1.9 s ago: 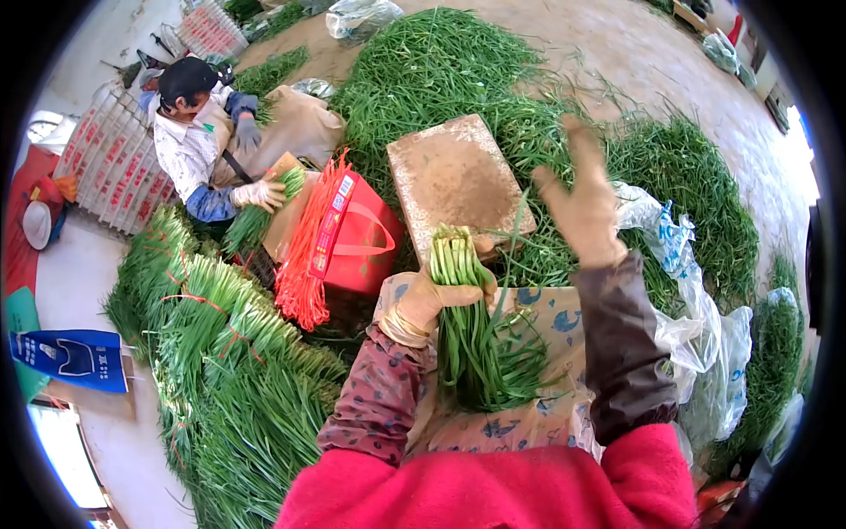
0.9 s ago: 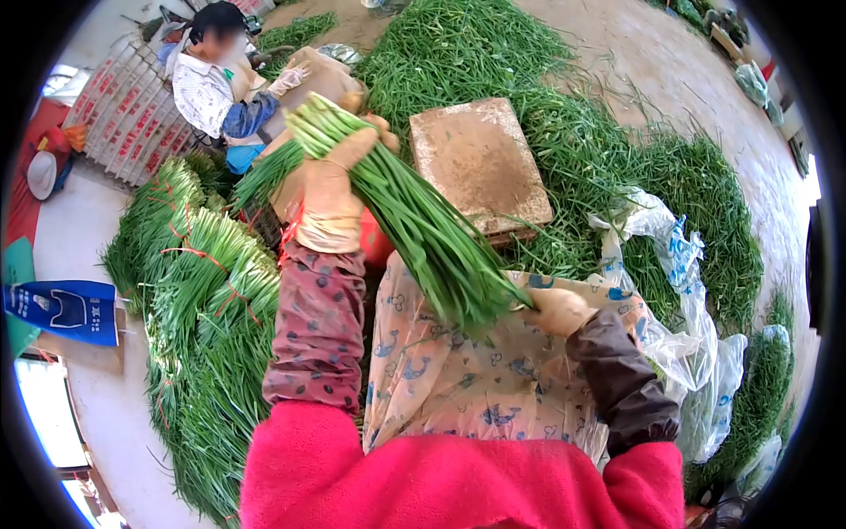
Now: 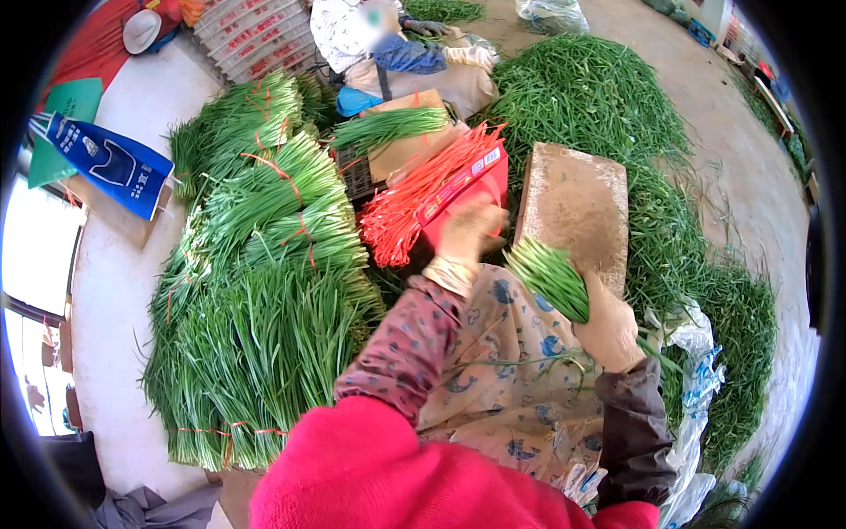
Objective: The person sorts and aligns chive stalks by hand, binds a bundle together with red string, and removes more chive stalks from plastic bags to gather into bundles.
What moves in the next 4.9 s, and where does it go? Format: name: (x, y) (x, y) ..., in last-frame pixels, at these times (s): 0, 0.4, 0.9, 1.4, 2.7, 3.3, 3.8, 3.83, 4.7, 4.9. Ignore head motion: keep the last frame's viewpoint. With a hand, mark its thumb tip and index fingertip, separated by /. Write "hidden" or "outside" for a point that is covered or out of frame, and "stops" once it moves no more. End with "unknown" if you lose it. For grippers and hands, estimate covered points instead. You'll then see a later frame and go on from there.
trimmed chive bunch: (568, 291) (551, 316) (568, 293) (587, 309) (678, 284) (653, 239) (627, 230) (623, 232) (616, 232) (616, 232)
red string: hidden hidden (381, 184) (398, 180) (570, 272) (586, 243) (584, 263) stops
left hand: (491, 211)/(487, 201) (371, 198)/(366, 185) (367, 184)/(370, 184) (392, 195)/(391, 197) (562, 200)/(577, 202) (569, 228)/(590, 225) (567, 267)/(583, 266) (567, 267)/(583, 265) (606, 301)/(621, 302) (649, 345)/(663, 348)
right hand: (577, 318)/(583, 272) (561, 343)/(566, 296) (577, 321)/(587, 279) (603, 323)/(603, 297) (680, 308)/(699, 276) (667, 253)/(668, 218) (621, 226)/(613, 205) (614, 224)/(607, 206) (675, 362)/(674, 354) (677, 415)/(675, 410)

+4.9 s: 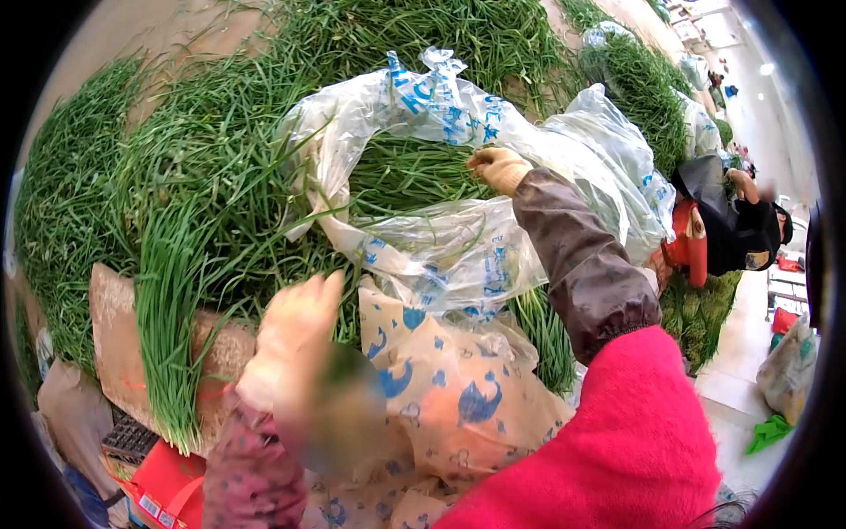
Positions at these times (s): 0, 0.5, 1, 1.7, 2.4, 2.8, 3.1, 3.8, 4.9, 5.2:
thick chive bunch: (416, 179) (416, 179) (416, 179) (429, 175) (460, 196) (438, 230) (435, 237) (431, 236) (432, 234) (431, 225)
clear plastic bag with blue print: (423, 185) (425, 190) (408, 195) (410, 194) (416, 189) stops
right hand: (477, 167)/(467, 166) (479, 231)/(462, 221) (489, 198)/(487, 155) (491, 194)/(486, 157) (508, 275)/(507, 215) (501, 286)/(490, 241) (472, 202)/(465, 169) (469, 212)/(468, 190) (452, 178)/(467, 199) (442, 208)/(447, 209)

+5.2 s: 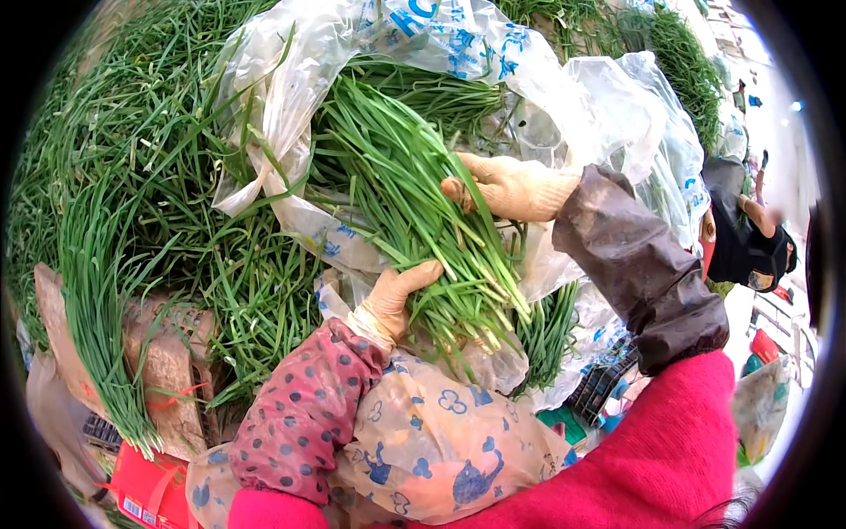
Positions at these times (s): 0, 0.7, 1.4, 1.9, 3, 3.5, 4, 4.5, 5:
thick chive bunch: (420, 212) (425, 254) (400, 258) (174, 288) hidden hidden outside outside outside
loose handful of chives: (436, 95) (460, 143) (441, 130) (423, 140) (439, 190) stops
left hand: (438, 264)/(447, 249) (419, 268)/(428, 256) (382, 292)/(439, 256) (151, 411)/(314, 301) unknown
right hand: (440, 187)/(446, 178) (493, 195)/(463, 156) (492, 193)/(469, 140) (473, 200)/(476, 164) unknown

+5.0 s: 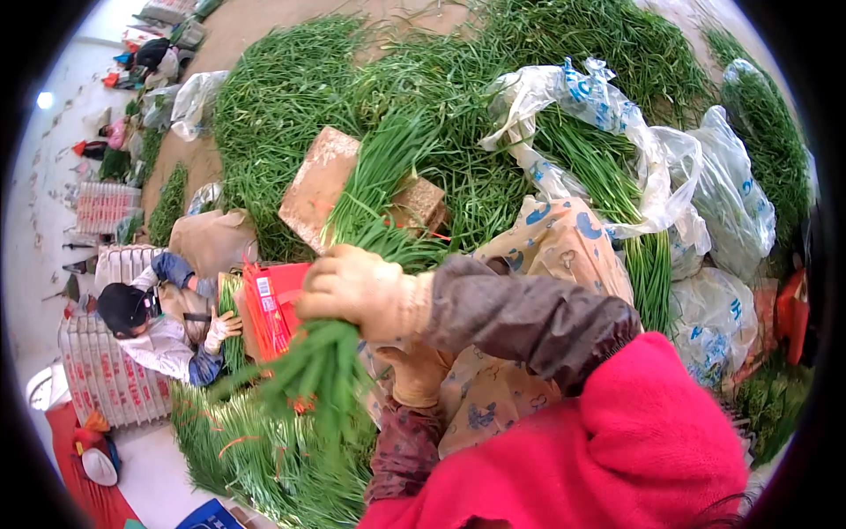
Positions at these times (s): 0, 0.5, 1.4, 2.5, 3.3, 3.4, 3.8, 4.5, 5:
thick chive bunch: (350, 304) (405, 353) (436, 370) (426, 402) (413, 364) (412, 364) (390, 361) (392, 350) (395, 350)
left hand: (422, 347)/(440, 315) (398, 357)/(433, 309) (450, 444)/(453, 406) (429, 469)/(409, 413) (403, 437)/(378, 388) (402, 435)/(378, 388) (381, 423)/(367, 381) (372, 417)/(365, 375) (372, 420)/(370, 379)
right hand: (343, 329)/(308, 312) (450, 419)/(417, 421) (451, 238)/(439, 245) (470, 236)/(474, 226) (468, 177)/(461, 179) (501, 151)/(489, 150) (419, 342)/(421, 320) (428, 276)/(417, 243) (440, 185)/(448, 177)

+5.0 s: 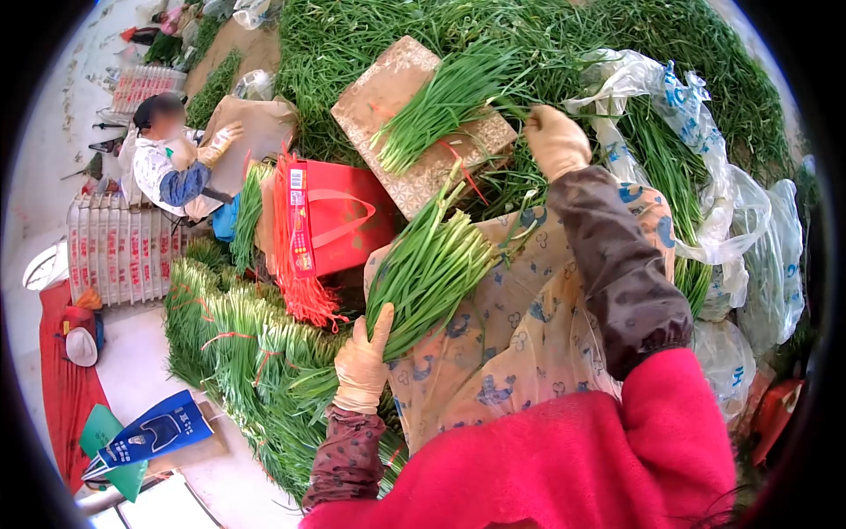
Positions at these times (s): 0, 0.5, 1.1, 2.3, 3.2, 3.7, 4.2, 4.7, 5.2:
thick chive bunch: (423, 280) (425, 298) (365, 276) (375, 283) (392, 286) (376, 286) (377, 285) (394, 291) (394, 297)
left hand: (374, 349)/(388, 304) (373, 355)/(387, 312) (371, 348)/(332, 304) (390, 355)/(368, 318) (400, 344)/(363, 294) (390, 366)/(374, 325) (388, 383)/(403, 345) (397, 384)/(414, 358) (387, 398)/(415, 371)
right hand: (524, 125)/(532, 120) (481, 107)/(472, 107) (424, 239)/(439, 217) (474, 203)/(472, 157) (433, 244)/(441, 226) (552, 88)/(550, 67) (434, 160)/(429, 142) (446, 193)/(446, 180) (442, 227)/(419, 205)

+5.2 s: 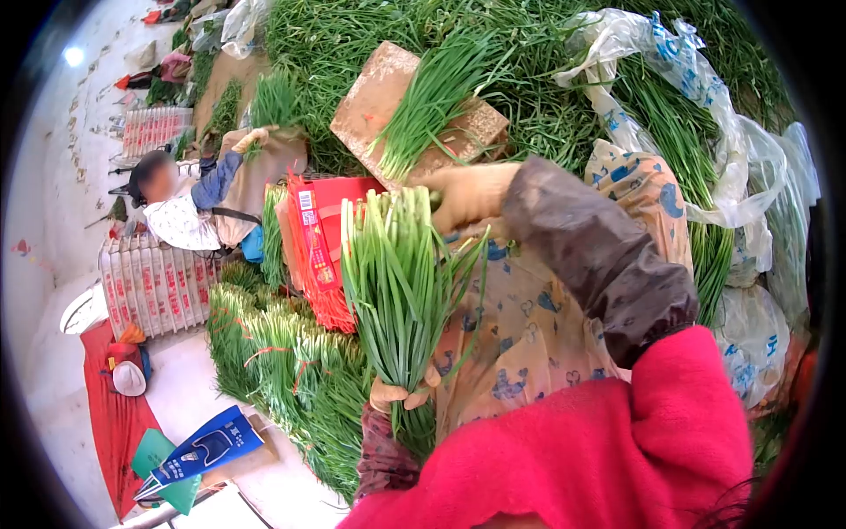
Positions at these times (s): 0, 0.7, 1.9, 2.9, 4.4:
thick chive bunch: (400, 302) (390, 309) (316, 299) (328, 290) (531, 298)
left hand: (400, 397)/(428, 370) (389, 400)/(431, 357) (346, 393)/(361, 331) (356, 378)/(377, 318) (494, 304)/(541, 276)
right hand: (426, 234)/(409, 213) (421, 234)/(408, 211) (379, 168)/(363, 191) (399, 76)/(404, 84) (554, 108)/(498, 136)

